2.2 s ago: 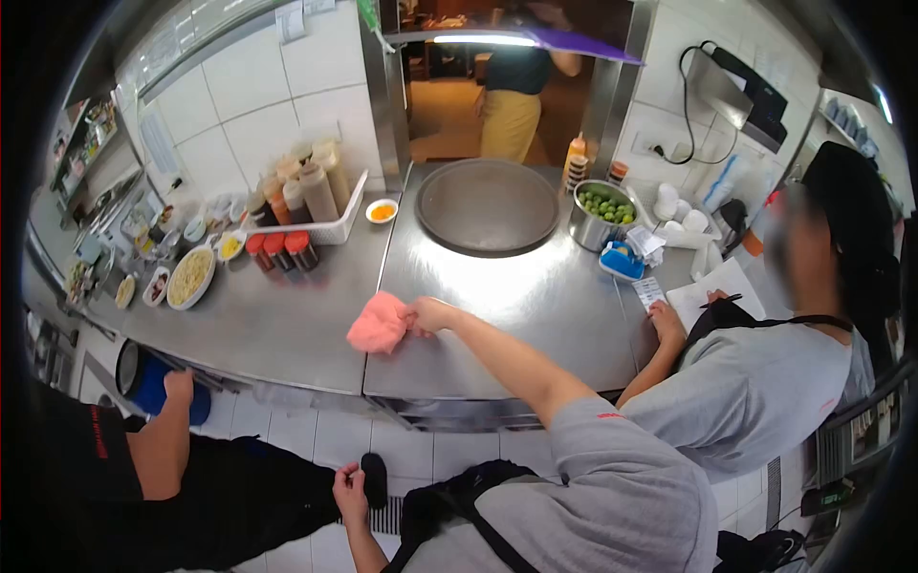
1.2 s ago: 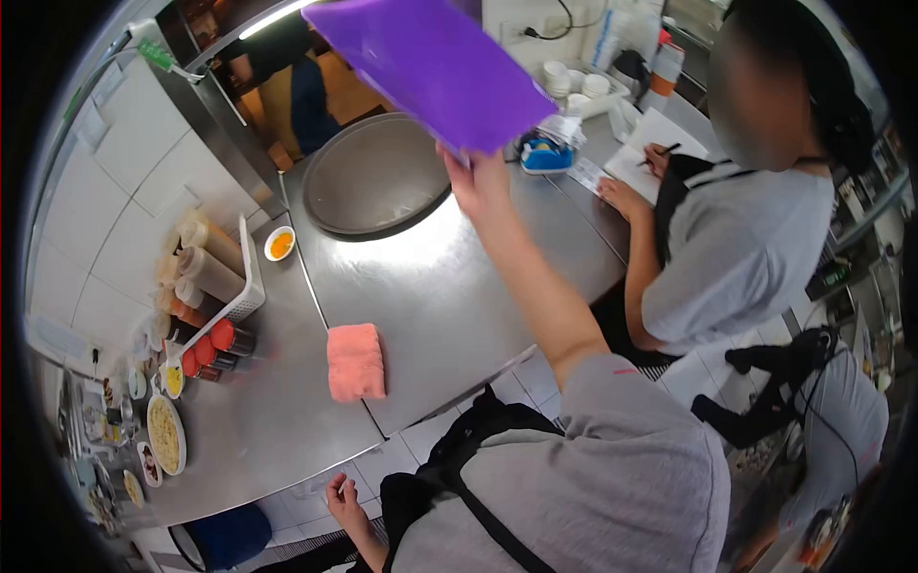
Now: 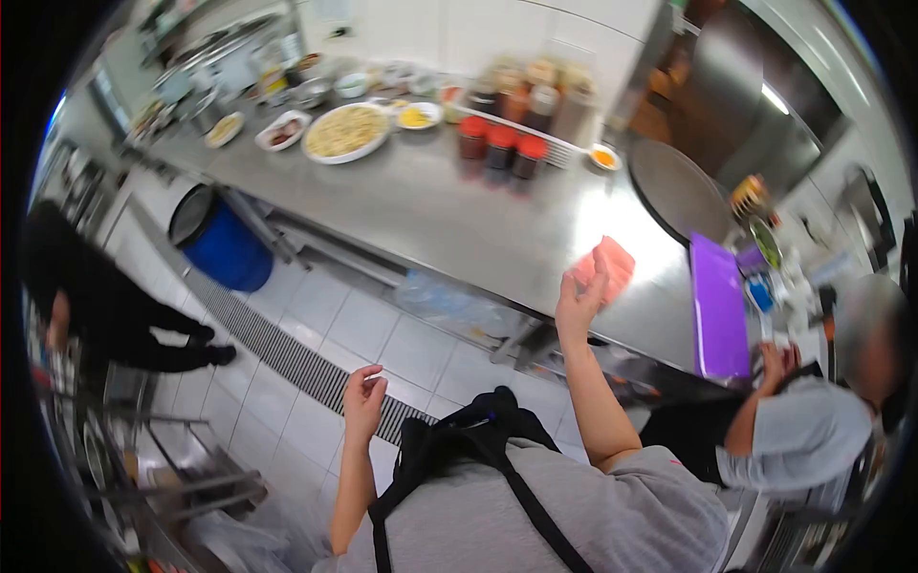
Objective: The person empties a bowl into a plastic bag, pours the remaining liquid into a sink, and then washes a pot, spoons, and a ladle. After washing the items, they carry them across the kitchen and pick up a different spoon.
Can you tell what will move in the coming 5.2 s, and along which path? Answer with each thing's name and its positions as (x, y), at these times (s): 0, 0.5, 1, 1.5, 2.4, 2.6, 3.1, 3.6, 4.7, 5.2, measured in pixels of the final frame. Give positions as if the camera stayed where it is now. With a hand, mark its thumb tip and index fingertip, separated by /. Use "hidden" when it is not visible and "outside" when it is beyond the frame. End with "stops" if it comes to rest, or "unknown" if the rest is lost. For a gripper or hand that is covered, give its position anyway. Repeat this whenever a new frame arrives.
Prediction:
bunch of metal spoons: hidden hidden hidden (375, 99) (375, 99) (377, 98) (377, 92) (375, 85) (206, 82) (176, 129)
stained white paper napkin: hidden (383, 102) (383, 102) (383, 102) (383, 102) (383, 102) (394, 100) (382, 87) (167, 154) (133, 203)
left hand: (383, 378)/(379, 366) (276, 386)/(273, 385) (261, 433)/(263, 440) (195, 197)/(196, 194) (313, 131)/(323, 127) (350, 105)/(351, 103) (379, 99)/(379, 106) (369, 83)/(389, 88) (163, 162)/(180, 152) (131, 213)/(137, 204)
right hand: (570, 272)/(598, 251) (361, 221)/(359, 208) (215, 196)/(211, 192) (394, 114)/(402, 113) (395, 116)/(405, 117) (399, 114)/(407, 117) (378, 110)/(392, 110) (383, 95)/(387, 99) (206, 90)/(204, 93) (171, 130)/(173, 139)

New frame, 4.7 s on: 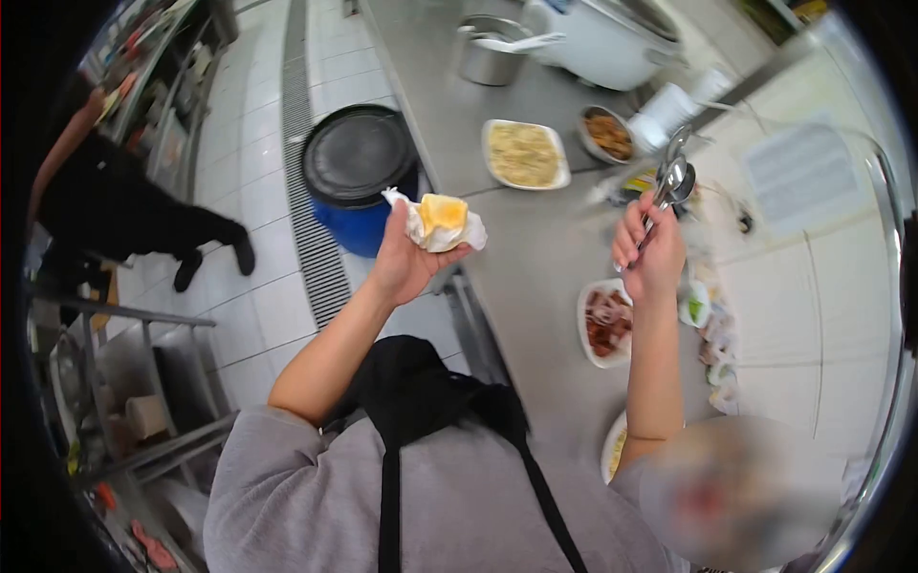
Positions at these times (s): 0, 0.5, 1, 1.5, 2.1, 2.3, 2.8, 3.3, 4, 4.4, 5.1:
bunch of metal spoons: (668, 183) (468, 88) (528, 60) (496, 32) outside outside outside outside outside outside outside
stained white paper napkin: (439, 221) (258, 140) (274, 58) (246, 37) outside outside outside outside outside outside outside
steel pot: (491, 52) (491, 52) (491, 52) (487, 45) (410, 9) outside outside outside outside outside outside
white rice paddle with black markings: hidden (489, 41) (489, 41) (469, 33) (394, 4) outside outside outside outside outside outside
white plastic rice paddle: (525, 43) (525, 43) (525, 43) (510, 40) outside outside outside outside outside outside outside
small steel bowl: hidden hidden (489, 25) (478, 17) outside outside outside outside outside outside outside
left hand: (404, 198)/(459, 203) (249, 150)/(272, 138) (258, 73)/(271, 65) (236, 45)/(245, 43) outside outside outside outside outside outside outside
right hand: (653, 201)/(646, 204) (455, 78)/(446, 105) (507, 41)/(503, 54) (490, 46)/(491, 48) (407, 6)/(411, 6) outside outside outside outside outside outside

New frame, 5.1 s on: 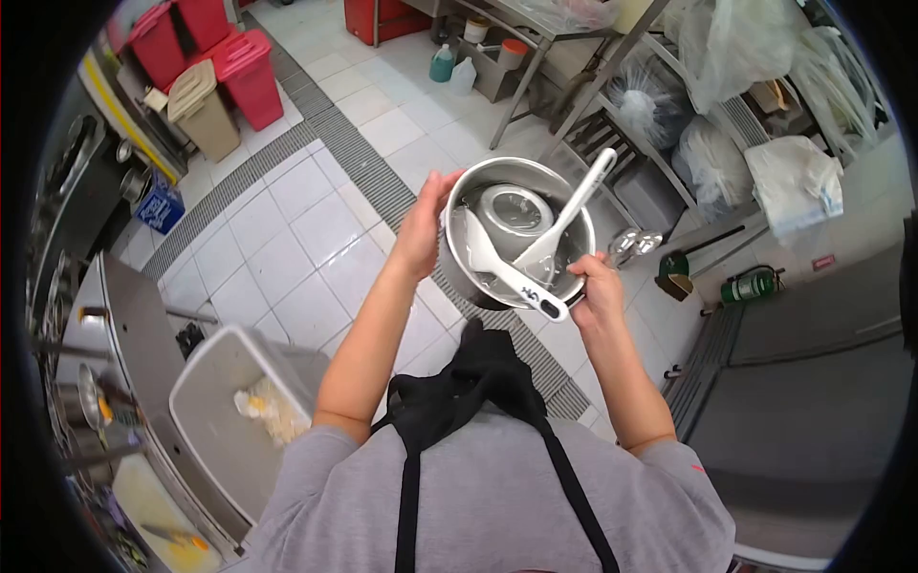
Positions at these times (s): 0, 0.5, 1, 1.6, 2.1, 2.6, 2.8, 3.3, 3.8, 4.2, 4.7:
bunch of metal spoons: (628, 249) (530, 32) outside outside outside outside outside outside outside stops
steel pot: (516, 233) (467, 49) outside outside outside outside stops
white rice paddle with black markings: (506, 272) (463, 59) outside outside outside outside stops
white plastic rice paddle: (565, 219) (490, 36) outside outside outside outside stops
small steel bowl: (514, 213) (462, 41) outside outside outside outside stops
left hand: (426, 179)/(455, 177) (290, 195)/(289, 208) outside outside outside outside outside outside outside stops
right hand: (574, 259)/(584, 252) (502, 43)/(512, 41) outside outside outside outside outside outside outside outside outside

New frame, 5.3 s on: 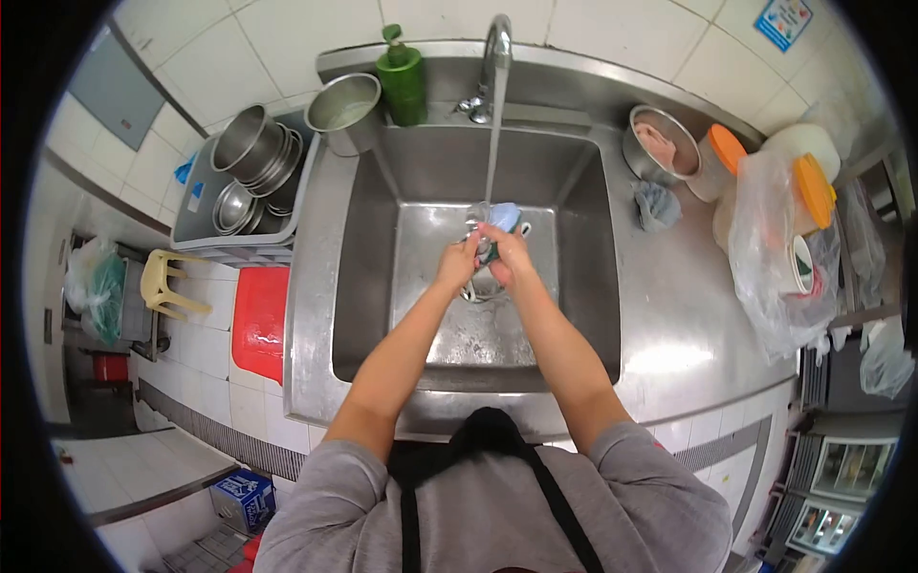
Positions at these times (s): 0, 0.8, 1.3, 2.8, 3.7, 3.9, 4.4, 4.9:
bunch of metal spoons: (475, 229) (440, 178) (470, 170) (459, 131) (464, 173) (462, 156) (480, 150) (419, 8)
blue sponge: (499, 226) (456, 138) (467, 126) (473, 131) (466, 143) (487, 137) (508, 164) (438, 138)
left hand: (477, 233)/(477, 258) (447, 170)/(457, 183) (472, 167)/(476, 180) (465, 146)/(475, 158) (470, 167)/(475, 174) (478, 160)/(481, 170) (487, 147)/(497, 151) (421, 21)/(413, 31)
right hand: (481, 220)/(495, 212) (439, 137)/(449, 135) (462, 129)/(477, 119) (461, 135)/(467, 132) (459, 147)/(460, 132) (470, 136)/(477, 132) (482, 172)/(494, 161) (447, 115)/(434, 125)

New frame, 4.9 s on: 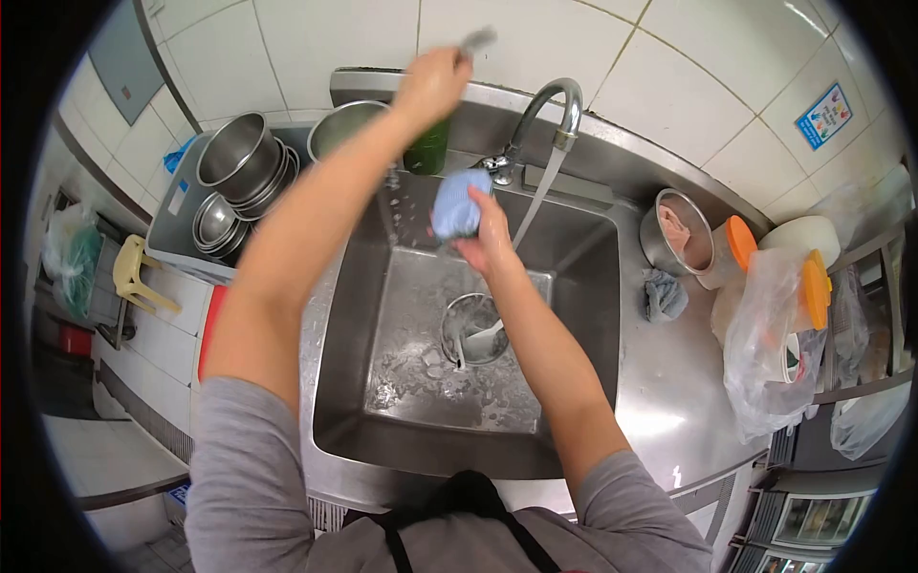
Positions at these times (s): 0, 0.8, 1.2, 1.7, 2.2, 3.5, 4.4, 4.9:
bunch of metal spoons: (472, 44) (496, 199) (502, 248) (451, 298) hidden hidden hidden hidden
white rice paddle with black markings: (458, 347) (458, 347) (458, 347) (458, 347) (449, 340) (438, 300) (451, 315) (395, 323)
white plastic rice paddle: (485, 335) (485, 335) (513, 297) (469, 295) (469, 322) (441, 283) (462, 311) (400, 318)
blue sponge: (459, 203) hidden hidden (487, 312) (465, 279) (457, 305) (475, 334) (459, 356)

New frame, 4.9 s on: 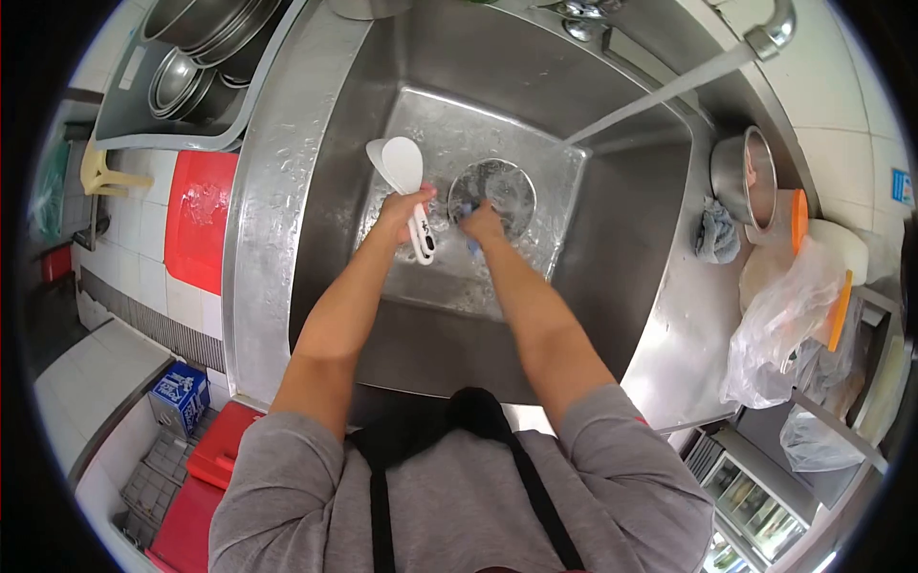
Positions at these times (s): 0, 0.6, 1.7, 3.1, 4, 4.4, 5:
white rice paddle with black markings: (399, 189) (463, 191) (480, 157) (437, 129) (425, 134) (485, 143) (485, 130)
white plastic rice paddle: (409, 186) (473, 192) (496, 169) (453, 141) (439, 142) (497, 147) (490, 134)
small steel bowl: (501, 193) (501, 193) hidden (513, 174) (474, 189) (521, 201) (521, 275)
metal ladle: (476, 193) (488, 213) (528, 169) (471, 147) (451, 157) (501, 161) (479, 134)
blue sponge: (469, 229) (482, 248) (510, 272) (527, 125) (484, 215) (535, 221) (527, 208)
left hand: (434, 184)/(431, 188) (492, 209)/(494, 209) (520, 183)/(528, 184) (480, 156)/(485, 162) (467, 166)/(470, 171) (507, 165)/(504, 175) (498, 148)/(491, 158)
right hand: (462, 208)/(485, 194) (494, 250)/(497, 224) (508, 269)/(518, 226) (510, 129)/(513, 135) (465, 204)/(480, 184) (519, 213)/(530, 205) (513, 208)/(545, 195)

